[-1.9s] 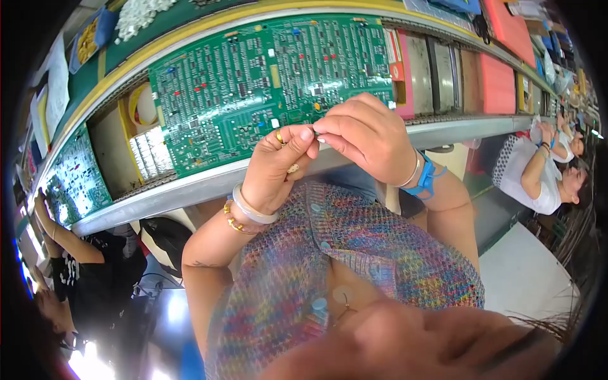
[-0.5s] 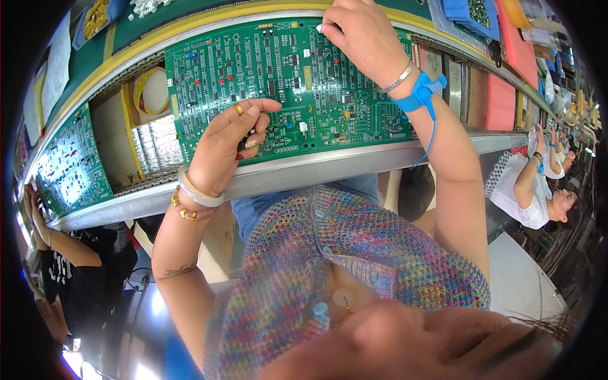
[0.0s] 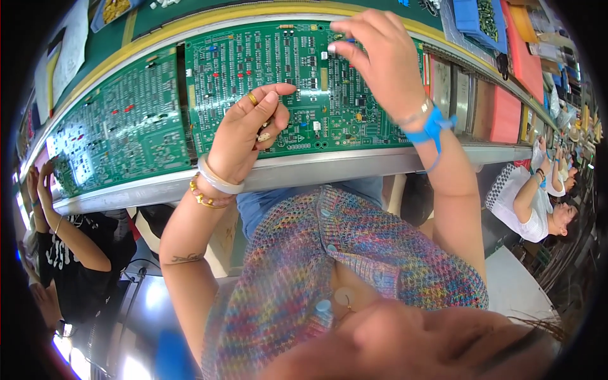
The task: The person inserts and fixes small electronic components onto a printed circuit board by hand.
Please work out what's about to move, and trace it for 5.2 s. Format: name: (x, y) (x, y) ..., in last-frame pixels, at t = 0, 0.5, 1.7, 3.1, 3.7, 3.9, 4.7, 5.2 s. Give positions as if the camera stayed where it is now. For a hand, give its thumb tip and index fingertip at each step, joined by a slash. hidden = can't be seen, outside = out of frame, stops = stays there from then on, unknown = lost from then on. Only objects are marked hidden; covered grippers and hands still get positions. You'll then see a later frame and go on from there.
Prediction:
handful of small green capacitors: (263, 131) (289, 137) hidden hidden hidden hidden hidden hidden
small green capacitor: hidden (298, 105) (323, 90) hidden hidden hidden hidden hidden
small green capacitor: hidden hidden hidden hidden (284, 183) (282, 181) (270, 179) (216, 42)
left hand: (275, 93)/(296, 92) (291, 99)/(313, 84) (278, 112)/(292, 112) (297, 147)/(316, 150) (278, 188)/(296, 167) (277, 186)/(295, 170) (258, 171)/(272, 195) (230, 179)/(228, 150)
right hand: (337, 45)/(340, 35) (299, 116)/(302, 102) (333, 95)/(331, 86) (308, 159)/(309, 148) (300, 140)/(295, 134) (301, 141)/(295, 134) (278, 182)/(271, 172) (221, 43)/(228, 36)

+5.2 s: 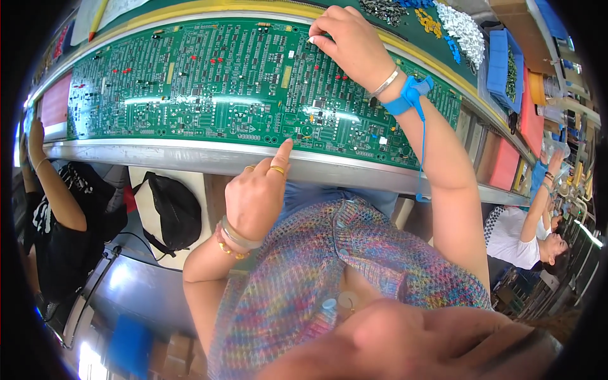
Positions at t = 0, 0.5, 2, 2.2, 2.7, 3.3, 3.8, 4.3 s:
green circuit board: (337, 100) (337, 100) (455, 143) (473, 147) (492, 156) (508, 167) stops
green circuit board: (427, 119) (427, 119) (497, 183) (504, 180) (516, 180) (518, 174) stops
green circuit board: (228, 84) (225, 84) (221, 69) (216, 60) (329, 77) (430, 122) stops
green circuit board: (114, 90) (114, 90) (106, 93) (110, 83) (229, 69) (322, 87) stops
left hand: (280, 168)/(288, 139) (273, 173)/(285, 133) (160, 106)/(161, 88) (118, 116)/(119, 102) (190, 131)/(194, 105) (399, 128)/(411, 132) (410, 140)/(422, 140) (413, 140)/(418, 147)
right hand: (315, 41)/(322, 38) (317, 39)/(320, 35) (401, 155)/(397, 146) (433, 157)/(430, 148) (469, 160)/(468, 153) (414, 179)/(426, 170) (423, 179)/(431, 173) (448, 152)/(449, 144)

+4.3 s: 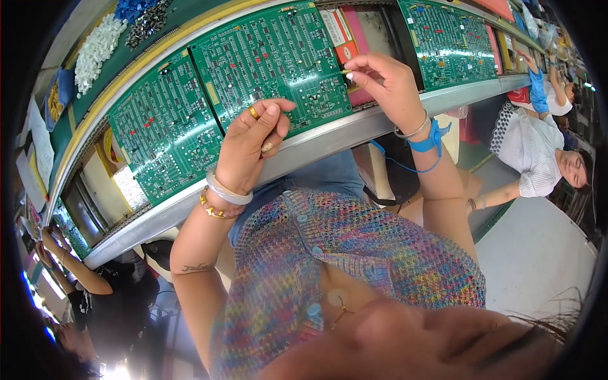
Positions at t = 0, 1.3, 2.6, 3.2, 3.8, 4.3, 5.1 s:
handful of small green capacitors: (264, 142) (274, 150) hidden hidden hidden hidden (155, 175)
small green capacitor: hidden hidden hidden (259, 69) (218, 44) (220, 44) hidden
left hand: (271, 105)/(291, 104) (278, 106)/(307, 109) (275, 121)/(291, 128) (200, 160)/(196, 130) (212, 157)/(210, 124) (220, 150)/(215, 121) (141, 161)/(144, 150)
right hand: (354, 77)/(349, 66) (306, 121)/(304, 106) (315, 117)/(312, 106) (267, 72)/(258, 64) (223, 39)/(223, 32) (227, 45)/(228, 38) (231, 150)/(222, 144)

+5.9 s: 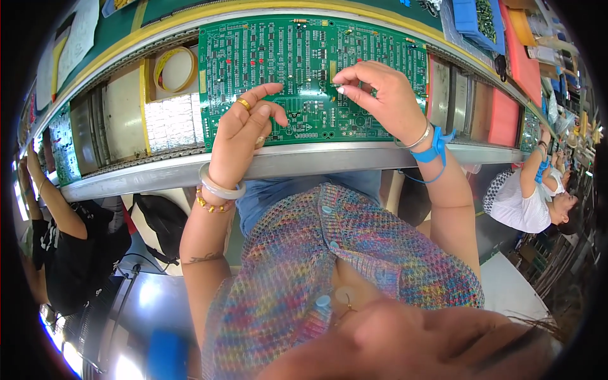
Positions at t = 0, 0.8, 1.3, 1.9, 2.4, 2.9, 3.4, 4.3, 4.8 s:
small green capacitor: hidden hidden hidden hidden hidden hidden (260, 131) (232, 33) (231, 34)
left hand: (265, 104)/(282, 88) (280, 117)/(285, 103) (282, 115)/(286, 106) (299, 134)/(296, 131) (199, 124)/(210, 109) (209, 132)/(235, 139) (253, 137)/(258, 125) (237, 143)/(222, 119) (237, 143)/(224, 119)
right hand: (345, 90)/(339, 81) (335, 86)/(338, 79) (330, 87)/(332, 80) (311, 132)/(309, 123) (308, 131)/(304, 123) (302, 133)/(298, 125) (279, 141)/(273, 122) (237, 32)/(236, 26) (238, 35)/(232, 30)

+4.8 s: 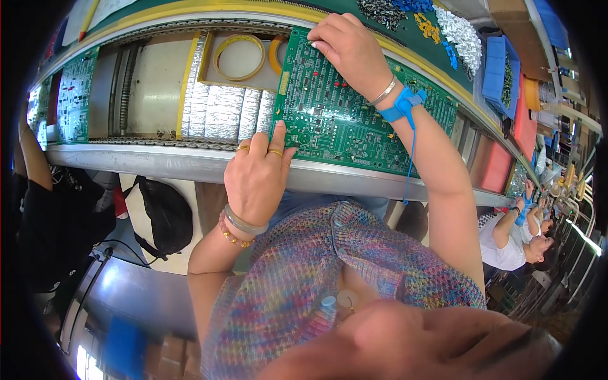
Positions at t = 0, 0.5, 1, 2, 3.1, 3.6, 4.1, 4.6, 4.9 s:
small white connector: hidden hidden hidden hidden hidden (369, 84) (368, 86) (368, 89) (387, 90)
left hand: (288, 151)/(281, 124) (299, 138)/(313, 113) (354, 35)/(353, 29) outside (360, 24)/(365, 19) (361, 88)/(370, 79) (360, 91)/(368, 80) (360, 94)/(362, 82) (376, 96)/(380, 86)
right hand: (317, 46)/(313, 39) (345, 90)/(311, 89) (490, 98)/(483, 85) (389, 24)/(392, 23) (402, 88)/(406, 86) (401, 87)/(404, 87) (400, 89)/(402, 86) (392, 26)/(392, 25) (381, 25)/(384, 26)

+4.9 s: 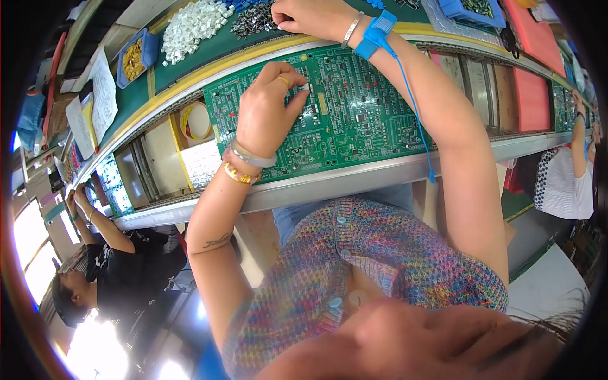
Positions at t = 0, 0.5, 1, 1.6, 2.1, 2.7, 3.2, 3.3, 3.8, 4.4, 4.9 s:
small white connector: (306, 86) (312, 84) (321, 81) stops
small white connector: hidden hidden hidden hidden (193, 83) (203, 115) (215, 112) (214, 113) stops
left hand: (303, 96)/(300, 85) (314, 89)/(314, 80) (278, 66)/(275, 55) (214, 38)/(213, 34) (197, 83)/(202, 69) (209, 116)/(207, 107) (218, 113)/(215, 104) (218, 114)/(214, 107) (211, 98)/(205, 91) (243, 13)/(245, 9) (232, 15)/(232, 8)
right hand: (277, 27)/(282, 24) (285, 13)/(287, 11) (303, 25)/(302, 19) (261, 83)/(262, 76) (235, 90)/(234, 88) (232, 94)/(232, 91) (240, 98)/(237, 91) (248, 96)/(246, 89) outside outside (343, 50)/(342, 45)

